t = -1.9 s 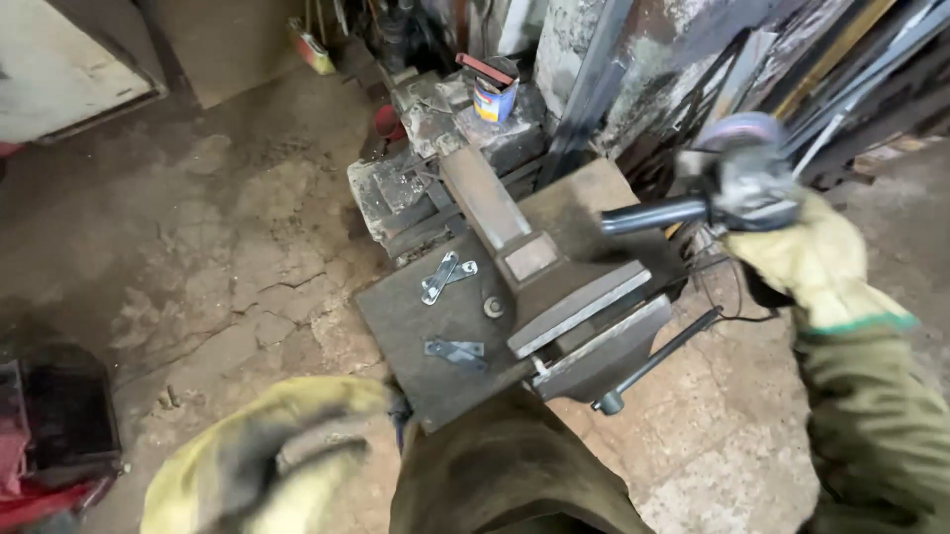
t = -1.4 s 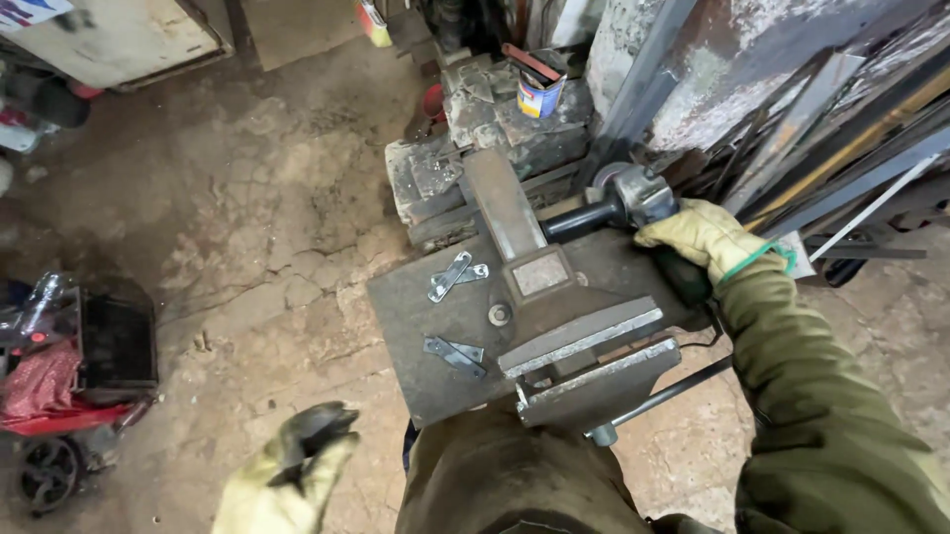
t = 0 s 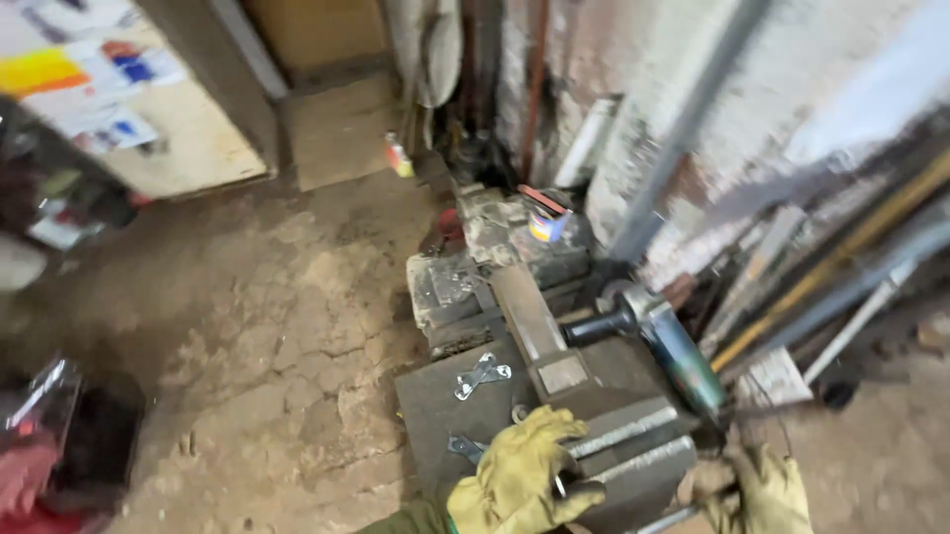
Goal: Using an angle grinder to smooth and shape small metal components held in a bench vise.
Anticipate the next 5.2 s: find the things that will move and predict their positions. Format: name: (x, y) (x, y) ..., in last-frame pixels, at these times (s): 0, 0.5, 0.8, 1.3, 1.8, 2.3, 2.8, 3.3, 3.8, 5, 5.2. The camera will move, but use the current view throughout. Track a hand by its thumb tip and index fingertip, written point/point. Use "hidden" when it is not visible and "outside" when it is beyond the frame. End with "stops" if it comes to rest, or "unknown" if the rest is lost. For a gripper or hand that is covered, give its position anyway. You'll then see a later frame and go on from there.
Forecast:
small flat metal plate with holes: (560, 485) (565, 455) (573, 472) (558, 456) (525, 463) (480, 530) (520, 530) (563, 489) (566, 483) (571, 474) (574, 477)
steel vise handle bar: (671, 519) (663, 532) outside outside (627, 525) (627, 525) (627, 525) (628, 532) (597, 521) outside outside
left hand: (591, 500)/(572, 428) (595, 461)/(577, 415) (605, 479)/(580, 418) (544, 460)/(561, 433) (523, 486)/(531, 457) (480, 524)/(481, 513) outside/(520, 512) (542, 492)/(561, 473) (547, 484)/(569, 469) (558, 472)/(569, 461) (561, 473)/(567, 462)

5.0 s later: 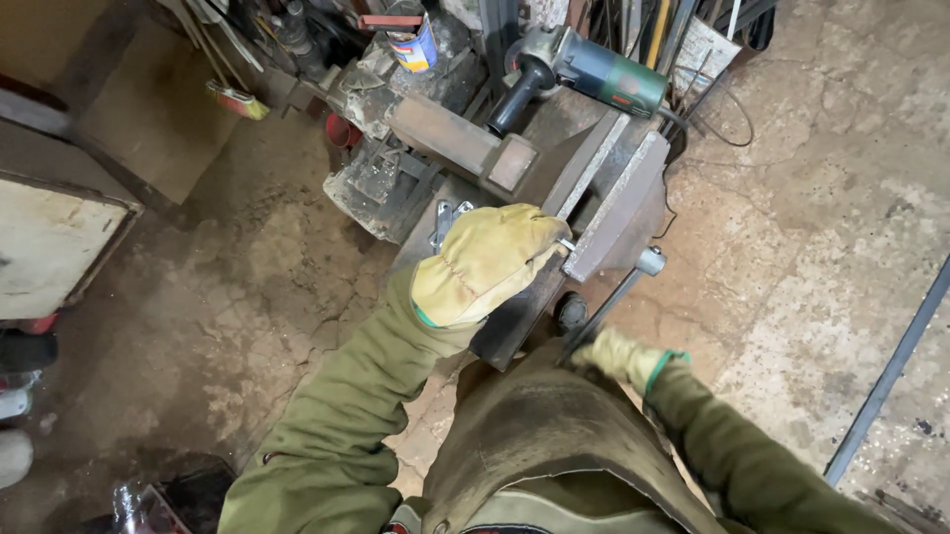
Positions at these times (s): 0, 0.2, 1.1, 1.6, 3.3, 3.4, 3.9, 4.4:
angle grinder: (588, 67) (588, 67) (588, 67) (588, 67) (615, 27) outside (706, 114) (799, 316)
small flat metal plate with holes: (567, 245) (571, 245) (574, 242) (574, 219) (585, 227) stops
steel vise handle bar: (606, 309) (601, 333) (697, 206) (702, 194) (711, 182) (711, 182) (711, 182) hidden
left hand: (556, 253)/(559, 236) (559, 252)/(559, 238) (613, 282)/(571, 201) (611, 187)/(567, 189) (638, 225)/(594, 202) (641, 230)/(594, 202) (640, 298)/(558, 267) (792, 394)/(723, 342)
right hand: (604, 350)/(580, 350) (575, 375)/(569, 370) (737, 199)/(745, 111) (733, 135)/(713, 108) (619, 66)/(603, 29) (643, 48)/(618, 4) unknown

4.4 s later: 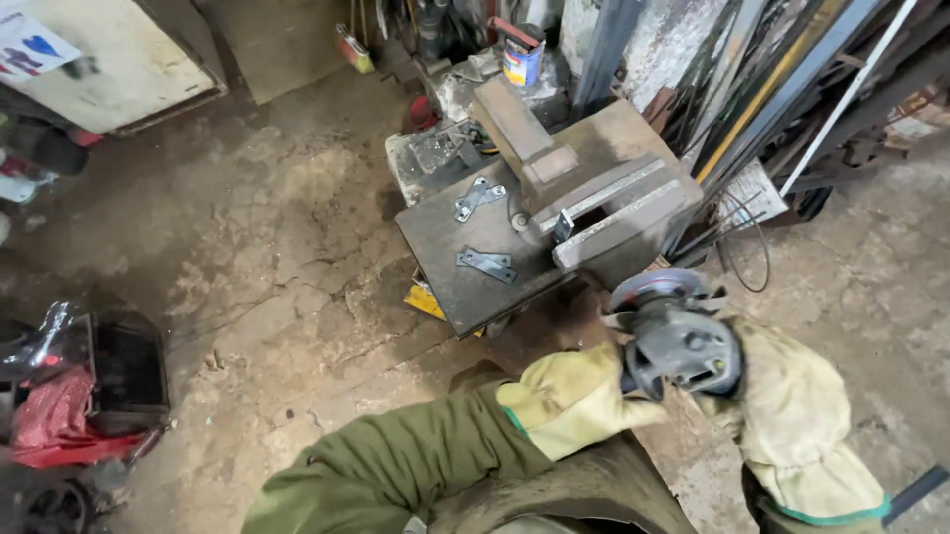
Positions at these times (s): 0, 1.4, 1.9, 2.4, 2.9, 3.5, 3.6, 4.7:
angle grinder: (693, 356) (631, 290) stops
left hand: (663, 420)/(632, 370) (632, 365)/(593, 322) (624, 358)/(581, 309) (622, 359)/(570, 313) (620, 362)/(587, 313) (626, 360)/(591, 321) (631, 363)/(591, 314) (630, 361)/(579, 328)

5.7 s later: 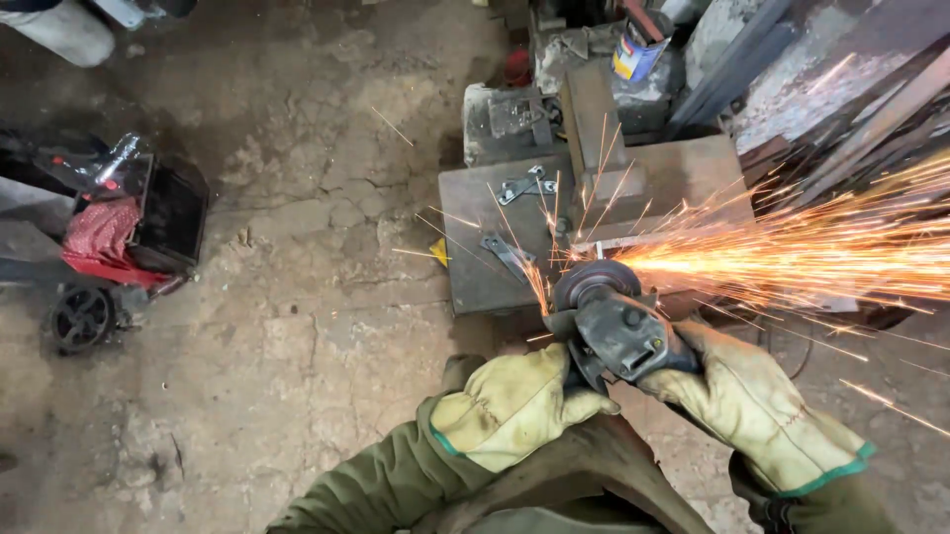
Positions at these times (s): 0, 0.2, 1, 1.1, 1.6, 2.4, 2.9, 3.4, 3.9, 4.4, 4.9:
angle grinder: (637, 341) (635, 341) (633, 343) (635, 339) (639, 348) (638, 341) (637, 339) (645, 333) (678, 323) (662, 332) (650, 339)
left hand: (610, 414)/(597, 349) (607, 408)/(593, 336) (590, 411)/(587, 351) (578, 410)/(586, 360) (594, 423)/(594, 371) (606, 396)/(548, 346) (613, 408)/(579, 349) (612, 410)/(579, 359) (611, 383)/(637, 366) (615, 402)/(574, 361) (608, 404)/(580, 356)
right hand: (635, 384)/(648, 339) (636, 388)/(646, 335) (633, 385)/(657, 327) (634, 385)/(655, 328) (647, 384)/(667, 326) (637, 383)/(657, 333) (635, 376)/(656, 332) (666, 365)/(654, 333) (732, 325)/(741, 331) (679, 379)/(684, 320) (655, 391)/(671, 328)

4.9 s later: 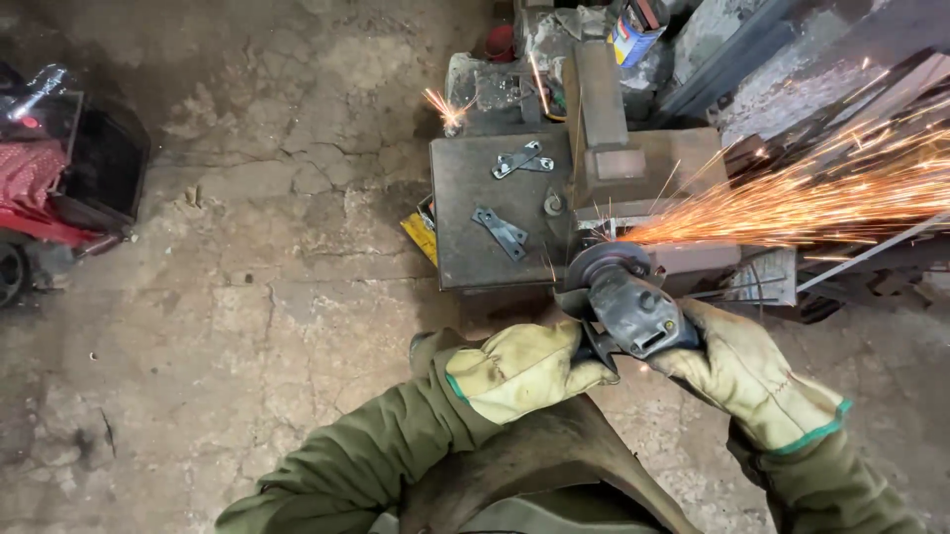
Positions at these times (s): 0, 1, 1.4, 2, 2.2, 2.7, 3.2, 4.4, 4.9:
angle grinder: (647, 319) (677, 308) (677, 304) (644, 317) (643, 317) (673, 315) (675, 309) (691, 304) (643, 320)
left hand: (607, 379)/(579, 333) (633, 374)/(624, 353) (629, 362)/(611, 352) (604, 376)/(580, 321) (604, 379)/(577, 328) (620, 375)/(608, 346) (615, 371)/(621, 346) (652, 339)/(616, 368) (600, 389)/(580, 338)
right hand: (650, 368)/(661, 310) (714, 323)/(708, 322) (717, 324)/(710, 316) (646, 364)/(661, 306) (646, 358)/(661, 309) (701, 339)/(697, 325) (709, 327)/(707, 327) (730, 304)/(717, 323) (646, 367)/(663, 308)

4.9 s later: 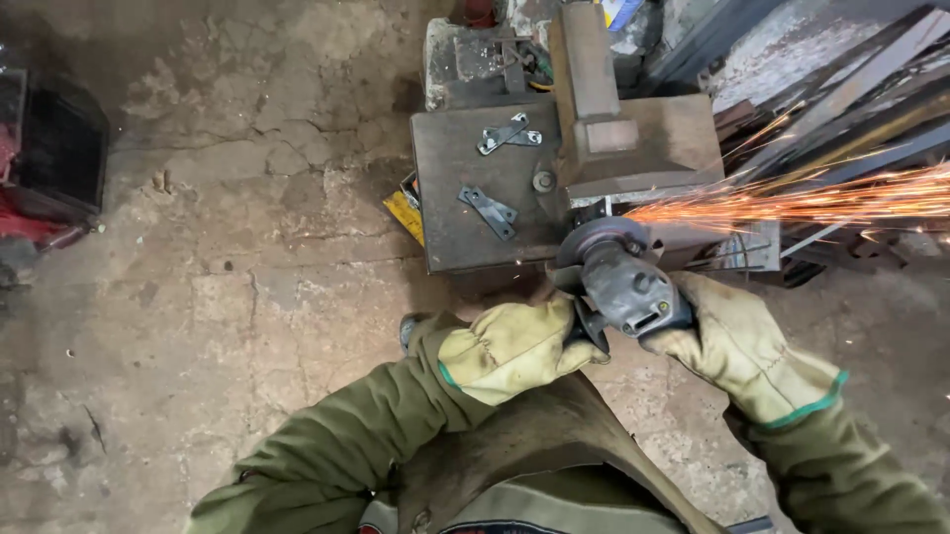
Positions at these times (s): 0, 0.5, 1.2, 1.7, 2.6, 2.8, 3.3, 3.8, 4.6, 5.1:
angle grinder: (638, 297) (639, 306) (662, 271) (683, 222) (596, 267) (629, 241) (678, 235) (514, 338) (400, 267) (363, 194)
left hand: (596, 370)/(574, 318) (604, 365)/(554, 339) (776, 390)/(733, 352) outside/(877, 237) (879, 317)/(817, 289) (925, 278)/(858, 268) (913, 297)/(869, 283) (530, 504)/(461, 481) (355, 316)/(329, 306) (292, 181)/(286, 167)
right hand: (642, 344)/(657, 282) (640, 357)/(645, 300) (616, 353)/(597, 303) (615, 354)/(588, 316) (619, 364)/(597, 341) (634, 365)/(609, 341) (671, 383)/(637, 355) (512, 365)/(488, 346) (408, 315)/(423, 281) (340, 227)/(385, 218)

